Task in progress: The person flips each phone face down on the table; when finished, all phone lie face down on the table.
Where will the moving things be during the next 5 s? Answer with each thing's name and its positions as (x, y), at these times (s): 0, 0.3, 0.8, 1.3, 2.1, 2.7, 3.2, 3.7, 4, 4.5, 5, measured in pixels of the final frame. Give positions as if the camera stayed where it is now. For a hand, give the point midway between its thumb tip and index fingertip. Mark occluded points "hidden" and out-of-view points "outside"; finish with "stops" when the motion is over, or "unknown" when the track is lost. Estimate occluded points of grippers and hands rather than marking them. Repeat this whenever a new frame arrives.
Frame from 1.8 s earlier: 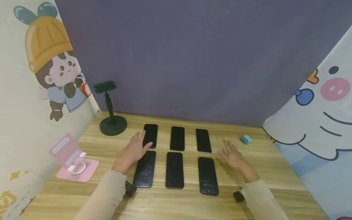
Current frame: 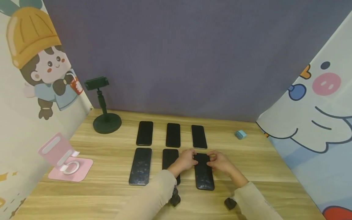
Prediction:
left hand: (198, 160) (198, 160) (203, 159) (207, 153) (201, 155) (199, 158) (197, 158) (168, 149) (165, 155) (167, 158) (171, 156)
right hand: (210, 161) (209, 160) (211, 152) (211, 151) (207, 158) (207, 159) (207, 157) (187, 152) (179, 155) (176, 157) (180, 152)

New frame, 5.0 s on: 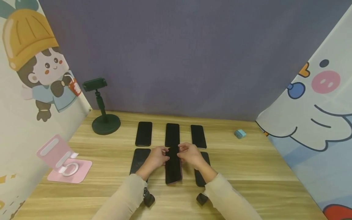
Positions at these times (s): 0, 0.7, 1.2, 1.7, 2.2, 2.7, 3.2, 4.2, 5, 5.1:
left hand: (170, 156) (176, 151) (175, 149) (174, 149) (169, 154) (168, 156) (162, 152) (136, 157) (138, 157) (139, 157)
right hand: (179, 152) (179, 149) (178, 149) (177, 155) (177, 157) (177, 157) (172, 154) (146, 155) (149, 154) (149, 152)

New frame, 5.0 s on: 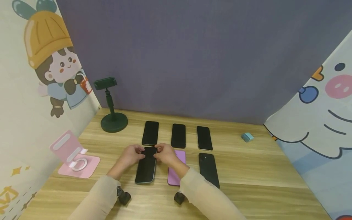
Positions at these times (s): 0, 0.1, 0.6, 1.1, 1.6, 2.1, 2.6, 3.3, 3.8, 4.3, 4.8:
left hand: (144, 155) (145, 155) (152, 150) (151, 147) (148, 145) (142, 152) (141, 154) (142, 140) (145, 139) (145, 139) (149, 137)
right hand: (155, 153) (155, 151) (156, 147) (153, 146) (151, 149) (152, 154) (151, 155) (154, 143) (154, 138) (154, 137) (155, 132)

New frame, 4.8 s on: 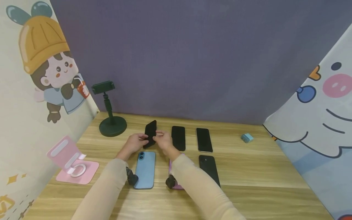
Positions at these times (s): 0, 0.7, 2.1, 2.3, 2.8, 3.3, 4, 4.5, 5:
left hand: (148, 140) (151, 134) (144, 141) (144, 141) (144, 142) (158, 138) (174, 143) stops
right hand: (154, 135) (154, 133) (153, 143) (153, 142) (153, 142) (170, 139) (184, 143) (184, 143) (184, 140)

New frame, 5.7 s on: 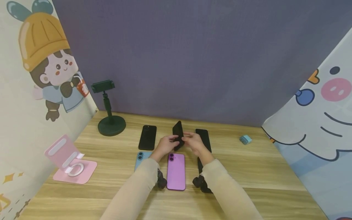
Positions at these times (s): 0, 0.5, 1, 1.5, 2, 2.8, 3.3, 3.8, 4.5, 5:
left hand: (180, 140) (181, 136) (180, 135) (174, 137) (173, 141) (175, 141) (196, 143) (201, 147) stops
right hand: (184, 136) (183, 136) (181, 140) (178, 142) (179, 143) (184, 141) (208, 145) (210, 147) (211, 146) (212, 142)

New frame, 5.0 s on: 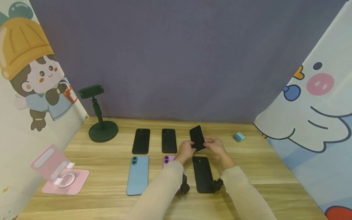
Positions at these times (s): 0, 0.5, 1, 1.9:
left hand: (196, 147) (202, 143) (203, 141) (196, 144)

